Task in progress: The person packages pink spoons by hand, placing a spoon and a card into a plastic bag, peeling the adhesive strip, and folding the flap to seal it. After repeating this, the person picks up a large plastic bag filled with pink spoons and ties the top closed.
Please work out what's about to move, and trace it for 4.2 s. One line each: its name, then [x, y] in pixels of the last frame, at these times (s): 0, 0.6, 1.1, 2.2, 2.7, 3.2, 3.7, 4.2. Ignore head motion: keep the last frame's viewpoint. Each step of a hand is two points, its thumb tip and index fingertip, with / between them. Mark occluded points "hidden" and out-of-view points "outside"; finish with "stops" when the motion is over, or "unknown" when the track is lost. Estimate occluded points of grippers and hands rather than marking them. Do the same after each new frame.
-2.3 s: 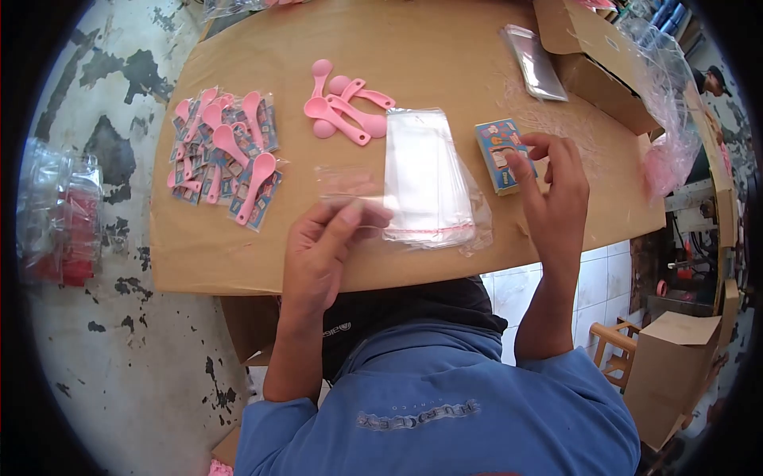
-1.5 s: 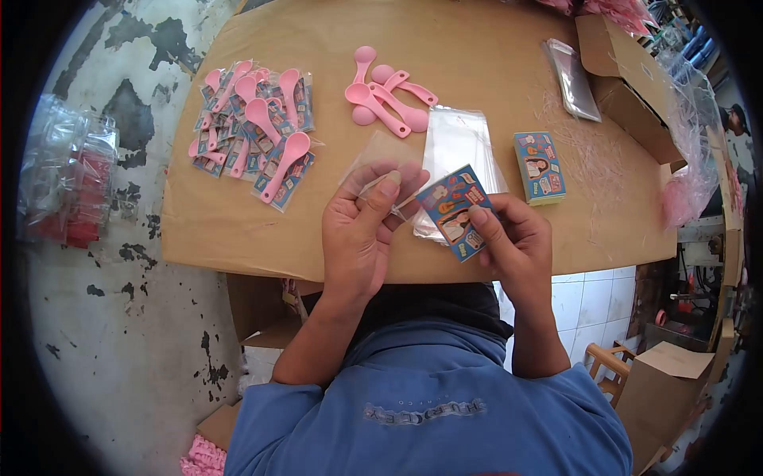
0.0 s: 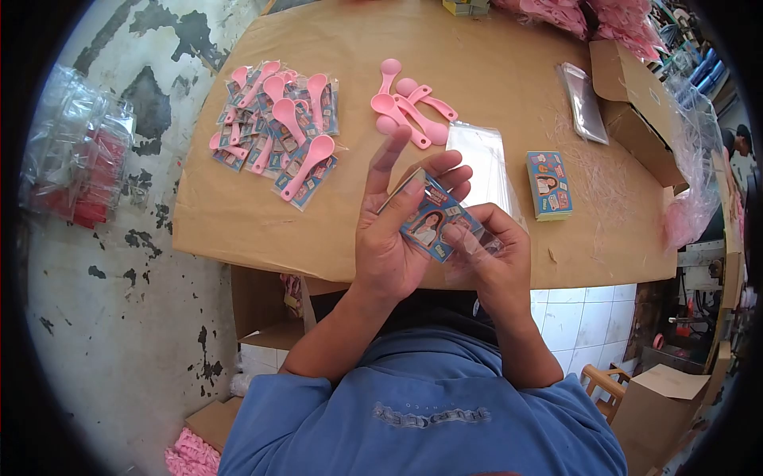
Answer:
clear plastic bag: [447, 226] [365, 216] [330, 220] [348, 189] [314, 175] [346, 181] [361, 183] [397, 197]
blue printed card: [435, 218] [346, 208] [307, 217] [339, 187] [295, 172] [331, 177] [341, 177] [391, 196]
pink plastic spoon: [401, 120] [401, 120] [390, 115] [372, 200] [442, 220] [424, 216] [415, 205] [385, 191]
left hand: [413, 183]/[402, 127] [322, 174]/[333, 145] [274, 188]/[283, 150] [297, 159]/[325, 132] [240, 160]/[265, 117] [274, 161]/[305, 120] [289, 155]/[319, 114] [364, 168]/[393, 144]
right hand: [450, 227]/[456, 228] [447, 230]/[452, 224] [403, 123]/[404, 107] [420, 223]/[429, 208] [478, 246]/[472, 242] [464, 243]/[458, 237] [462, 235]/[454, 228] [428, 227]/[440, 227]

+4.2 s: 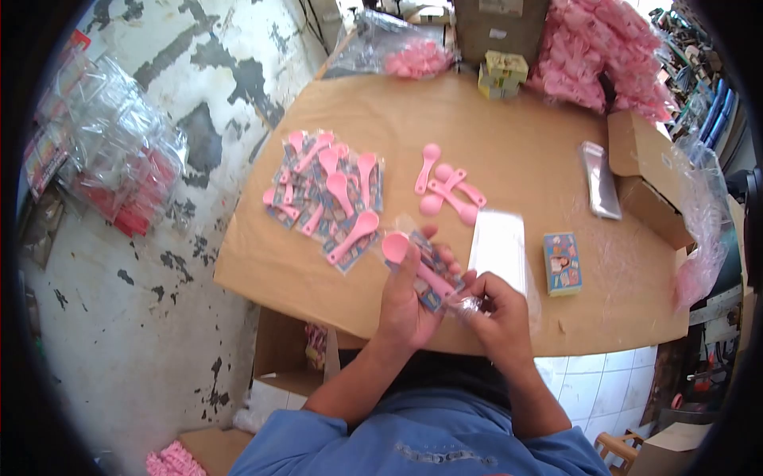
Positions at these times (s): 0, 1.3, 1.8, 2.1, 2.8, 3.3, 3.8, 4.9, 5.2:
clear plastic bag: [429, 274] [477, 326] [457, 285] [467, 304] [463, 297] [465, 287] [473, 288] [430, 275] [329, 209]
blue printed card: [424, 273] [463, 307] [457, 303] [461, 314] [460, 305] [462, 291] [472, 294] [430, 277] [330, 213]
pink plastic spoon: [420, 268] [469, 298] [464, 300] [464, 298] [466, 293] [466, 290] [472, 295] [426, 269] [328, 205]
left hand: [405, 248]/[430, 229] [440, 268]/[475, 262] [465, 284]/[462, 248] [473, 297]/[462, 244] [470, 288]/[473, 270] [466, 277]/[466, 258] [454, 275]/[454, 251] [426, 287]/[424, 255] [352, 244]/[346, 210]
right hand: [453, 299]/[463, 300] [479, 320]/[473, 299] [477, 293]/[505, 240] [493, 266]/[498, 248] [584, 242]/[593, 236] [490, 279]/[486, 272] [494, 272]/[488, 263] [487, 291]/[492, 273] [495, 301]/[501, 284]

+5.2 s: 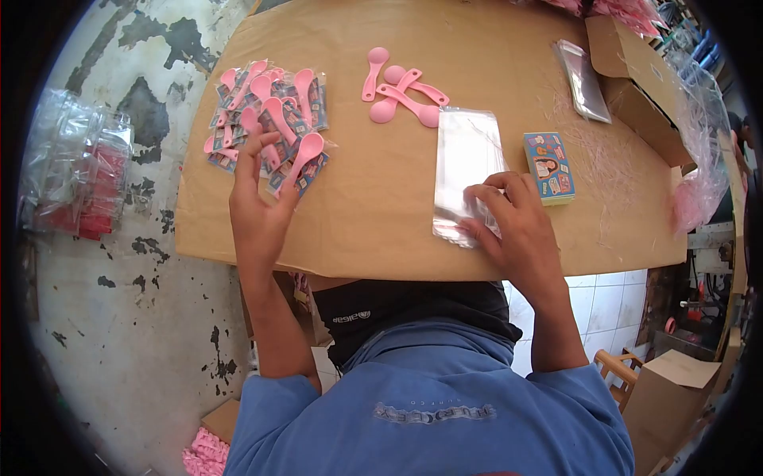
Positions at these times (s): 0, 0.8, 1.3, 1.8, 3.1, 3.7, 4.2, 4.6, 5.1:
clear plastic bag: [467, 176] [462, 172] [464, 173] [467, 176] [418, 173] [409, 166] [419, 181] [432, 168] [429, 211]
blue printed card: [550, 165] [550, 165] [550, 165] [550, 165] [554, 159] [477, 202] [462, 201] [438, 175] [416, 205]
left hand: [290, 172]/[276, 133] [423, 187]/[425, 190] [431, 202]/[434, 197] [438, 213]/[440, 206] [412, 175]/[417, 164] [408, 164]/[415, 144] [421, 175]/[429, 154] [439, 185]/[447, 166] [385, 166]/[364, 106]
right hand: [473, 215]/[478, 194] [480, 202]/[484, 195] [472, 209]/[475, 203] [478, 203]/[479, 201] [565, 162]/[567, 171] [493, 203]/[485, 201] [480, 214]/[475, 201] [474, 191]/[475, 185] [432, 211]/[443, 217]

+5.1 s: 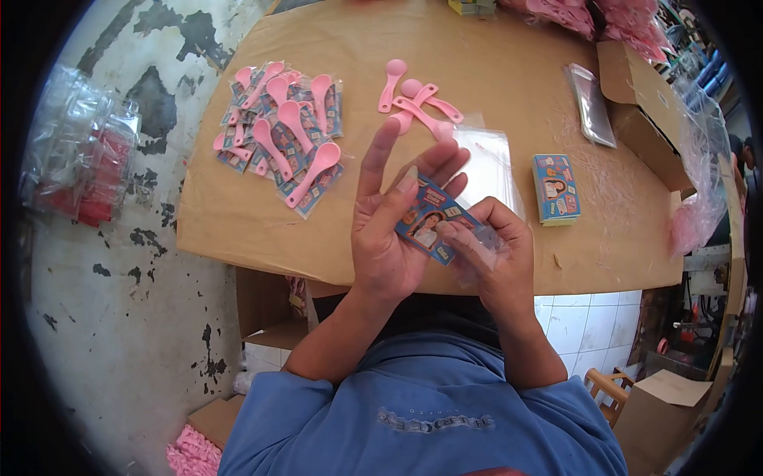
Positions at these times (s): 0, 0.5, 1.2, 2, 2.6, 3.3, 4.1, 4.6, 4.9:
clear plastic bag: [444, 226] [423, 216] [311, 226] [341, 225] [331, 192] [423, 209] [414, 221] [449, 205] [434, 212]
blue printed card: [432, 219] [402, 205] [293, 216] [329, 217] [308, 188] [407, 195] [400, 205] [449, 224] [431, 234]
pink plastic spoon: [424, 117] [424, 117] [424, 117] [462, 149] [496, 182] [399, 185] [392, 189] [445, 227] [426, 245]
left hand: [406, 179]/[388, 118] [400, 180]/[398, 129] [263, 196]/[279, 160] [303, 191]/[322, 162] [267, 168]/[278, 141] [371, 159]/[404, 133] [378, 155]/[418, 139] [418, 201]/[437, 165] [434, 212]/[431, 174]
right hand: [447, 226]/[456, 233] [431, 215]/[462, 220] [618, 125]/[614, 120] [398, 121]/[397, 103] [532, 174]/[538, 164] [445, 228]/[466, 208] [454, 218]/[435, 190] [461, 218]/[478, 159] [470, 202]/[498, 157]

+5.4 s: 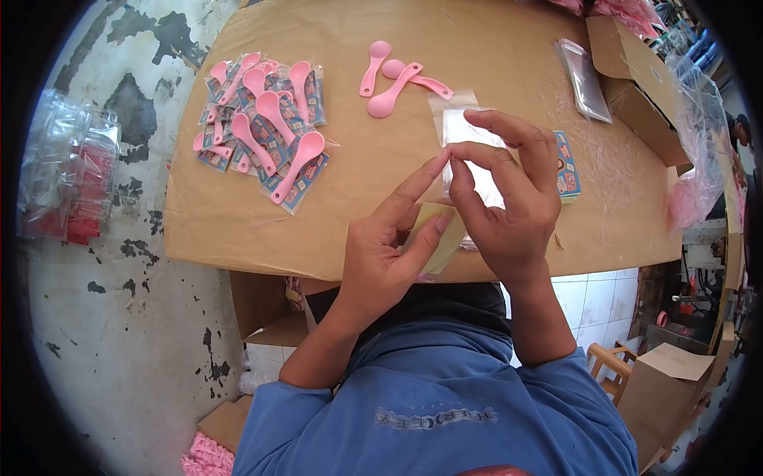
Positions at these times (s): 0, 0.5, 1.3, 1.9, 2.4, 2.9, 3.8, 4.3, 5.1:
clear plastic bag: [439, 220] [425, 223] [438, 213] [436, 231] [389, 185] [275, 170] stops
blue printed card: [436, 237] [424, 232] [436, 221] [435, 230] [389, 185] [279, 179] stops
pink plastic spoon: [422, 237] [422, 240] [438, 228] [439, 239] [391, 182] [271, 166] stops
clear plastic bag: hidden hidden hidden hidden [474, 174] [472, 174] [408, 193] [393, 180] [400, 168]
blue printed card: [565, 164] [565, 164] [565, 164] [565, 164] [565, 164] [565, 164] [560, 163] [580, 143] [488, 198]
left hand: [439, 223]/[426, 159] [426, 204]/[427, 172] [412, 204]/[409, 173] [404, 210]/[398, 191] [384, 207]/[369, 168] [227, 195]/[212, 165] [409, 196]/[414, 179] [394, 183]/[404, 168] [404, 172]/[411, 154]
right hand: [462, 166]/[465, 147] [601, 156]/[603, 152] [475, 193]/[464, 180] [474, 208]/[472, 206] [458, 208]/[466, 170] [479, 213]/[485, 204] [562, 163]/[577, 171] [584, 158]/[579, 154] [506, 205]/[496, 200]

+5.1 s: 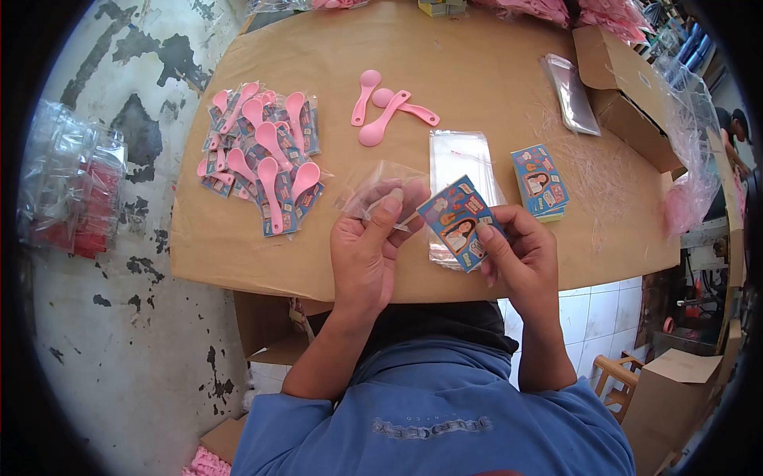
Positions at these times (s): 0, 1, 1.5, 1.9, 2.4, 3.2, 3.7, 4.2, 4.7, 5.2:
clear plastic bag: [384, 196] [390, 201] [405, 244] [363, 235] [323, 251] [269, 224] [357, 235] [383, 238] [390, 259] [410, 213]
blue printed card: [461, 223] [403, 211] [387, 241] [341, 233] [302, 244] [251, 225] [337, 227] [364, 223] [372, 237] [407, 240]
pink plastic spoon: [385, 118] [385, 118] [385, 118] [385, 118] [385, 118] [414, 196] [369, 232] [364, 215] [376, 225] [411, 235]
left hand: [388, 200]/[396, 182] [420, 220]/[415, 183] [374, 215]/[364, 154] [338, 205]/[353, 173] [270, 210]/[280, 175] [206, 221]/[219, 180] [291, 202]/[316, 163] [333, 192]/[363, 165] [357, 191]/[399, 170] [406, 222]/[402, 185]
right hand: [485, 227]/[477, 222] [440, 220]/[433, 204] [416, 244]/[440, 241] [405, 246]/[427, 221] [424, 116]/[413, 103] [431, 219]/[420, 202] [417, 260]/[417, 230] [410, 263]/[424, 210] [410, 244]/[374, 236] [426, 228]/[445, 180]

